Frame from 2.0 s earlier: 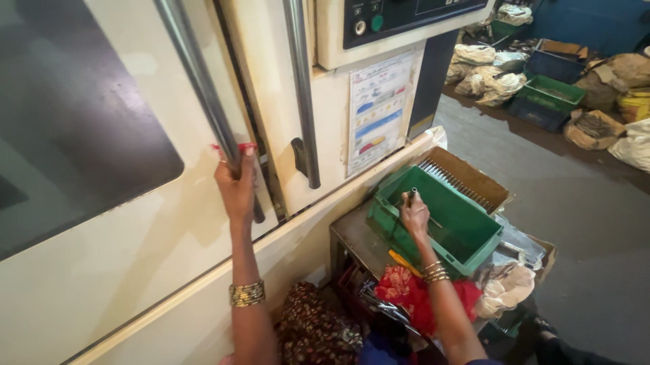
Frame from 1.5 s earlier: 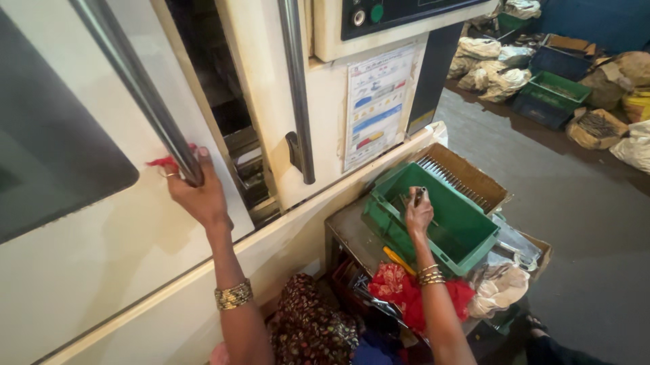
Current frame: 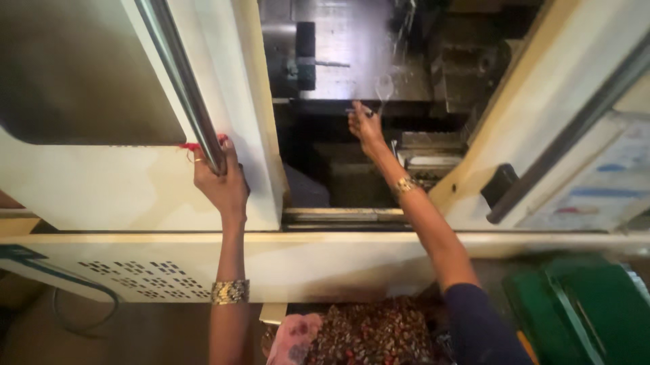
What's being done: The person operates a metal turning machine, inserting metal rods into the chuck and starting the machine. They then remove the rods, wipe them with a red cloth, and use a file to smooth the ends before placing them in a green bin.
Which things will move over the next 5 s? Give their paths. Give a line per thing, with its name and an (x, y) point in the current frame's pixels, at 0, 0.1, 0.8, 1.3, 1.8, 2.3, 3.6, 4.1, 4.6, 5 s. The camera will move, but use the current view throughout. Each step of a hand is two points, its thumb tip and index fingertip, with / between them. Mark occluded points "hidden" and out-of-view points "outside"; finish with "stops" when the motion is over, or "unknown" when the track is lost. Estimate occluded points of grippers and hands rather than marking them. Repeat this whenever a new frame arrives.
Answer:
cream sliding machine door with window and bar handle: (142, 122) (123, 118) (111, 115) (117, 118) (116, 119) (114, 125) (199, 156) (231, 149) (280, 121) (322, 118)
short steel rod: (360, 112) (349, 93) (337, 81) (336, 77) (328, 65) (323, 64) (336, 61) (336, 61) hidden hidden
short steel rod with machined end: (332, 64) (332, 64) (327, 66) (330, 68) (339, 75) (335, 76) outside outside (534, 223) (491, 262)
left hand: (229, 141)/(225, 141) (214, 142)/(211, 142) (195, 140)/(193, 140) (200, 143)/(198, 144) (198, 144)/(196, 145) (193, 145)/(192, 145) (194, 130)/(199, 140) (251, 135)/(239, 136) (355, 148)/(327, 131) (424, 154)/(397, 133)
right hand: (356, 102)/(351, 107) (344, 80)/(339, 87) (354, 56)/(335, 62) (345, 56)/(333, 67) (332, 69)/(333, 72) (329, 83)/(333, 62) outside outside (516, 227)/(533, 216) (484, 266)/(488, 261)

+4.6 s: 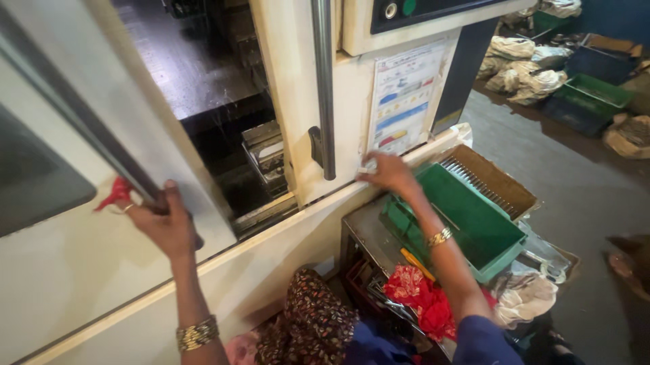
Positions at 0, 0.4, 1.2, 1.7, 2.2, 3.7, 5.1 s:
cream sliding machine door with window and bar handle: (76, 193) (129, 166) (195, 133) (236, 177) (193, 180) stops
short steel rod with machined end: (368, 168) (366, 213) (359, 230) (353, 231) (356, 236) (347, 220) (346, 221)
left hand: (170, 184)/(128, 181) (241, 158)/(206, 151) (283, 141)/(256, 136) (285, 166)/(265, 159) (350, 235)/(324, 223) (353, 237)/(322, 227) (352, 232)/(323, 225)
right hand: (359, 178)/(367, 163) (363, 219)/(365, 213) (362, 236)/(366, 230) (358, 238)/(354, 228) (356, 242)/(352, 237) (349, 228)/(342, 219) (351, 216)/(342, 219)

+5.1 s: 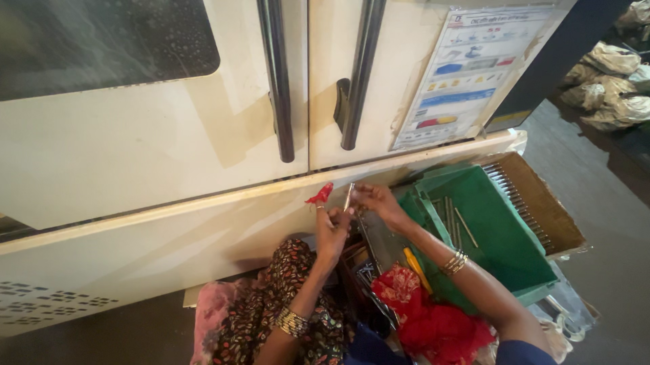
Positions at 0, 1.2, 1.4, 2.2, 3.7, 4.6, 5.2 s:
left hand: (351, 211)/(324, 195) (346, 209)/(336, 200) (343, 208)/(334, 199) (346, 209)/(349, 218) (352, 212)/(337, 218) (355, 216)/(343, 206) (356, 216)/(337, 205)
right hand: (355, 194)/(345, 194) (349, 200)/(348, 206) (348, 202)/(346, 206) (346, 202)/(343, 192) (358, 192)/(356, 179) stops

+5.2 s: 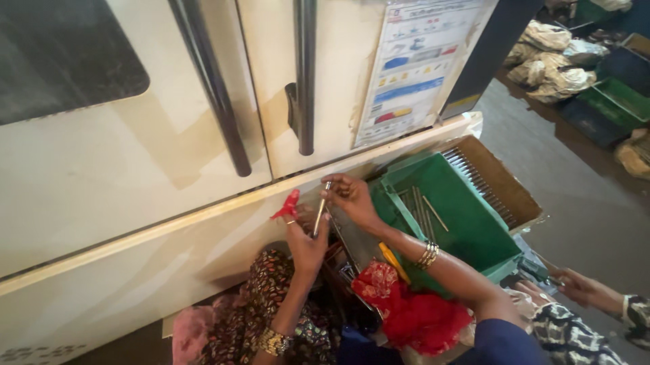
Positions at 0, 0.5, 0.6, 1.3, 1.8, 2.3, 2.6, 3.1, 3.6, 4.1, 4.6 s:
short steel rod with machined end: (321, 209) (323, 198) (323, 198) (323, 198) (301, 209) (303, 208) (304, 208) (305, 207) (306, 206) (302, 206) (310, 200)
left hand: (324, 218)/(303, 209) (320, 215)/(297, 207) (320, 215)/(296, 203) (323, 216)/(309, 210) (297, 204)/(276, 190) (300, 203)/(286, 201) (299, 207)/(276, 192) (302, 205)/(283, 195) (303, 207)/(281, 193) (297, 204)/(279, 198) (307, 207)/(307, 194)
right hand: (324, 195)/(322, 182) (323, 195)/(321, 181) (322, 195)/(321, 181) (323, 196)/(322, 181) (313, 254)/(316, 208) (309, 239)/(314, 208) (311, 238)/(314, 205) (312, 235)/(315, 205) (313, 236)/(313, 205) (312, 237)/(323, 223) (321, 205)/(307, 203)

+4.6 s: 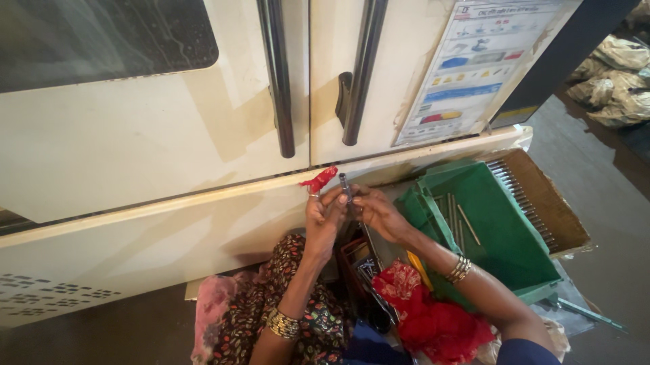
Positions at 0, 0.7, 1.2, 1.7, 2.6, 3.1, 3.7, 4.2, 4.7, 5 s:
short steel rod with machined end: (347, 193) (349, 198) (353, 202) (352, 200) (344, 200) (345, 199) (346, 194) (335, 198) (345, 206) (336, 200)
left hand: (344, 199)/(345, 187) (342, 199)/(341, 199) (350, 201)/(349, 199) (344, 203)/(329, 184) (345, 199)/(320, 185) (344, 200)/(318, 177) (345, 200)/(327, 174) (329, 196)/(311, 169) (341, 202)/(337, 179) (337, 197)/(327, 170)
right hand: (358, 199)/(344, 195) (348, 216)/(357, 193) (355, 211)/(361, 204) (356, 212)/(372, 214) (347, 220)/(359, 218) (350, 217)/(355, 202) (350, 208)/(345, 197) (344, 233)/(342, 222) (350, 216)/(344, 215) (345, 231)/(344, 230)

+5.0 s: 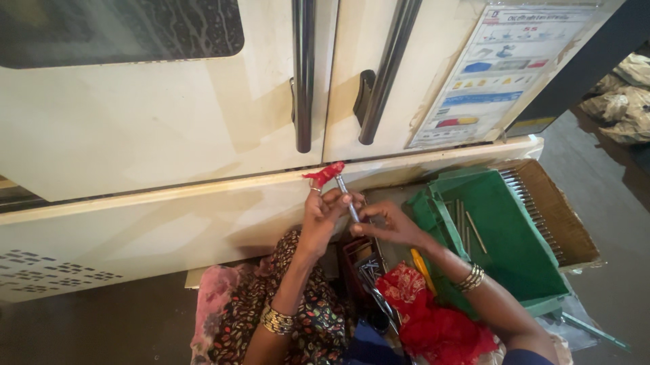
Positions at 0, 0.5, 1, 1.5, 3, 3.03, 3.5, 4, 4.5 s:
short steel rod with machined end: (347, 200) (351, 199) (358, 198) (347, 198) (358, 206) (357, 205) (360, 208) (360, 205) (378, 233)
left hand: (349, 197)/(340, 169) (351, 196)/(343, 173) (361, 201)/(349, 175) (348, 199)/(333, 166) (359, 210)/(349, 199) (359, 210)/(352, 199) (364, 212)/(352, 201) (357, 207)/(352, 214) (367, 232)/(362, 234)
right hand: (355, 231)/(353, 231) (357, 222)/(361, 207) (360, 223)/(363, 198) (353, 220)/(351, 219) (361, 210)/(351, 199) (363, 209)/(354, 198) (365, 211)/(365, 196) (390, 200)/(387, 175) (385, 238)/(381, 219)

